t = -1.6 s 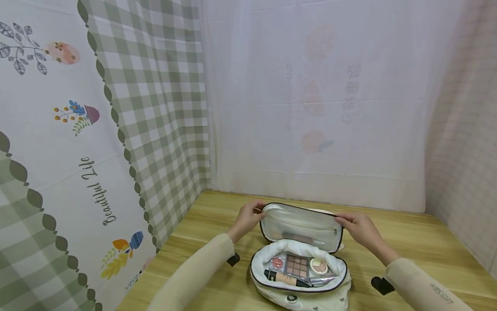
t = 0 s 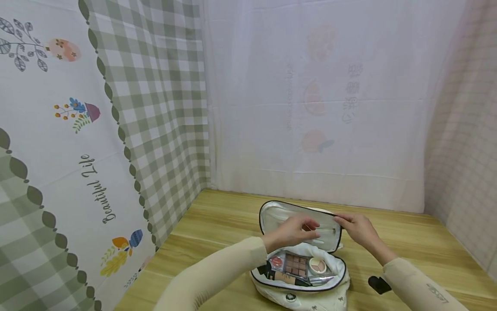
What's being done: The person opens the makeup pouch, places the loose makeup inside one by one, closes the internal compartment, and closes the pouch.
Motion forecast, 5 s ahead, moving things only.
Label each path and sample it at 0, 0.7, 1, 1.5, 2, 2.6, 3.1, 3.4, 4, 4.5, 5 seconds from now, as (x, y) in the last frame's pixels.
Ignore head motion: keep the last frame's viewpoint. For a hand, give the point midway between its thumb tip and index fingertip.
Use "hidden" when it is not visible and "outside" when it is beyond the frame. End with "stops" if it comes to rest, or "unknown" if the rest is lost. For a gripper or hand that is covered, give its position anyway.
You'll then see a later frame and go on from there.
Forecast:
left hand: (326, 233) (338, 240) (335, 238) (336, 236) (339, 236) (341, 236) (337, 234) (335, 233) (325, 232) (314, 230) (299, 225)

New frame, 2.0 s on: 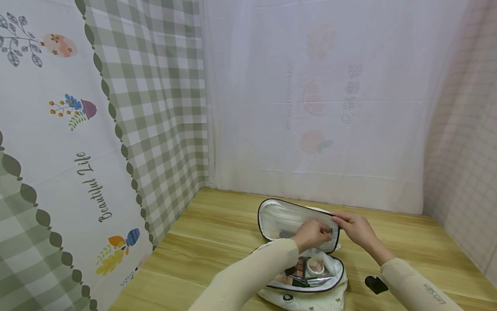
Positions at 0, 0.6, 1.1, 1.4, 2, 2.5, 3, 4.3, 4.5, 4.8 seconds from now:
left hand: (337, 237) (339, 237) (336, 235) (334, 234) (324, 233) (313, 230) (298, 226) (262, 216) (261, 216) (263, 220)

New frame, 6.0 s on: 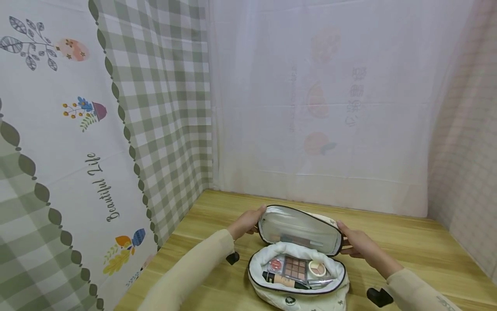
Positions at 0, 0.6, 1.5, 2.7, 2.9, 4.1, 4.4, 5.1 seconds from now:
left hand: (271, 215) (273, 210) (275, 219) (264, 267) (264, 269) (285, 243) (287, 246) (287, 247)
right hand: (344, 230) (343, 224) (345, 229) (340, 283) (340, 287) (342, 260) (349, 246) (343, 237)

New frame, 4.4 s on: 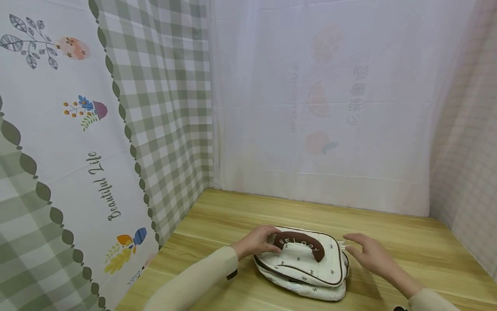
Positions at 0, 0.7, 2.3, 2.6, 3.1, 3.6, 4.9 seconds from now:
right hand: (350, 245) (344, 237) (331, 243) (331, 243) (334, 238) (337, 237) (357, 253)

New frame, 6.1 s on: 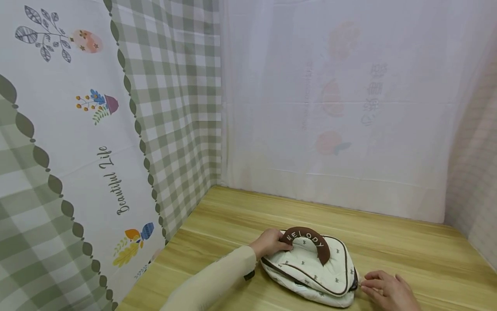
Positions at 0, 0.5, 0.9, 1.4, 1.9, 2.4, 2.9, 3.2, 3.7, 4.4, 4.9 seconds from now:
white makeup pouch with brown handle: (310, 268) (309, 268) (308, 269) (308, 265) (307, 260) (306, 257) (309, 262) (312, 267) stops
left hand: (295, 252) (296, 252) (296, 252) (295, 249) (291, 249) (291, 249) (299, 264) (308, 276) (302, 256) (317, 236) (318, 243)
right hand: (370, 290) (364, 301) (360, 298) (361, 283) (360, 270) (357, 255) (346, 237) (342, 234) stops

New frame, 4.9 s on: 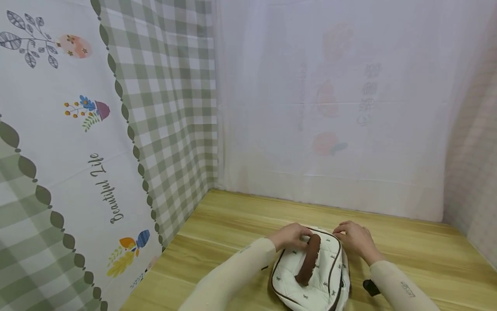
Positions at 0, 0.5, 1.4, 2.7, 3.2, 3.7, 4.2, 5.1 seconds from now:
left hand: (318, 245) (317, 246) (317, 246) (307, 246) (306, 245) (301, 241) (292, 250) (296, 244)
right hand: (341, 238) (340, 239) (345, 247) (347, 281) outside (357, 297) (362, 268) (354, 243)

